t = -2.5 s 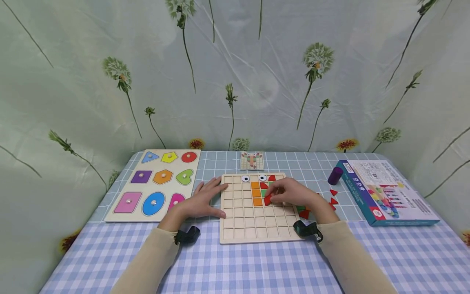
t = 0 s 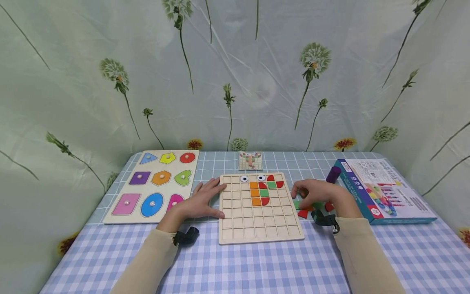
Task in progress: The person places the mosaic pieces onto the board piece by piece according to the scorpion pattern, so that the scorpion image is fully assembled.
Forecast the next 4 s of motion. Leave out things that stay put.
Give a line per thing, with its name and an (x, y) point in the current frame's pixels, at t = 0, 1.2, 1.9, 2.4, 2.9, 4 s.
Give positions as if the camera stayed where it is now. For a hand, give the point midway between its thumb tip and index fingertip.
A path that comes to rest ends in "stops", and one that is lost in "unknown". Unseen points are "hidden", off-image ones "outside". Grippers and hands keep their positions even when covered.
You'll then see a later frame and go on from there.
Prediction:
green square mosaic piece: (298, 204) (287, 191) (267, 187) (256, 191) (252, 192) (246, 193)
right hand: (294, 205) (283, 189) (264, 188) (254, 192) (250, 193) (246, 198)

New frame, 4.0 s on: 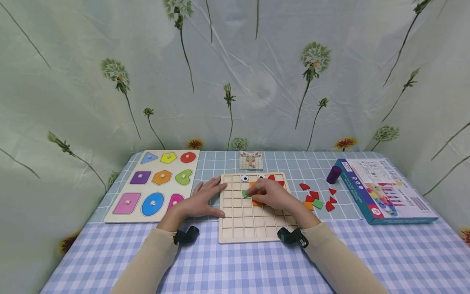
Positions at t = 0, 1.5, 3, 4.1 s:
red quarter-circle mosaic piece: (304, 186) hidden (303, 185) (272, 180)
right hand: (246, 198) (271, 179) (299, 188) (271, 180)

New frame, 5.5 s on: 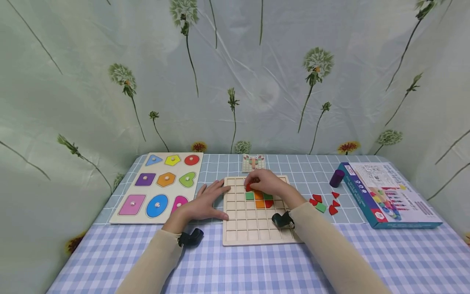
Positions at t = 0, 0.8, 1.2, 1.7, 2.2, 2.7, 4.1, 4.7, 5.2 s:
red quarter-circle mosaic piece: (313, 202) (313, 202) (313, 202) (313, 202) (313, 202) (313, 202) (305, 197) (297, 189) (287, 188)
right hand: (244, 187) (246, 189) (252, 189) (271, 186) (290, 191) (303, 198) (303, 199) (294, 190) (285, 190)

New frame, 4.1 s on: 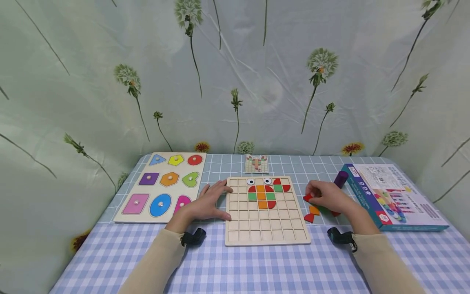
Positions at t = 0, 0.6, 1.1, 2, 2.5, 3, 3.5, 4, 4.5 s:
red quarter-circle mosaic piece: (308, 198) (300, 190) (290, 189) (267, 199) (259, 202) (254, 204) stops
right hand: (306, 200) (297, 191) (288, 191) (266, 202) (258, 205) (253, 206) (252, 207) (253, 206) (263, 200)

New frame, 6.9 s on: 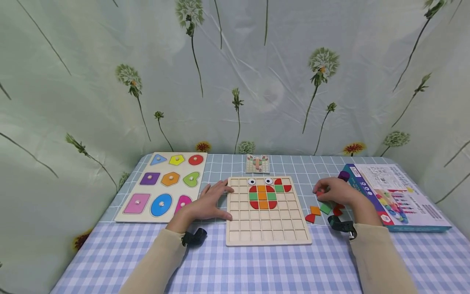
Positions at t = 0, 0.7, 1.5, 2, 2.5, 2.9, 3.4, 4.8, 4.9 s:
red quarter-circle mosaic piece: (319, 193) (311, 184) (283, 183) (265, 177) (248, 179) (244, 180) stops
right hand: (314, 198) (304, 188) (281, 184) (262, 178) (246, 179) (241, 179) (240, 181) (269, 186) (273, 187)

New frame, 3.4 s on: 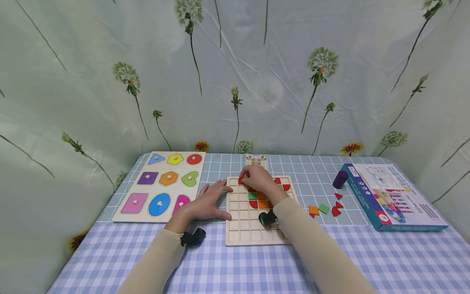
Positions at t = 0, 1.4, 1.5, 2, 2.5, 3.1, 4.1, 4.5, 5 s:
red quarter-circle mosaic piece: (312, 216) (312, 216) (312, 216) (312, 216) (309, 217) (309, 215) (300, 200) (291, 194) (269, 190)
right hand: (239, 180) (268, 185) (272, 187) (294, 201) (305, 216) (307, 218) (296, 201) (286, 195) (264, 190)

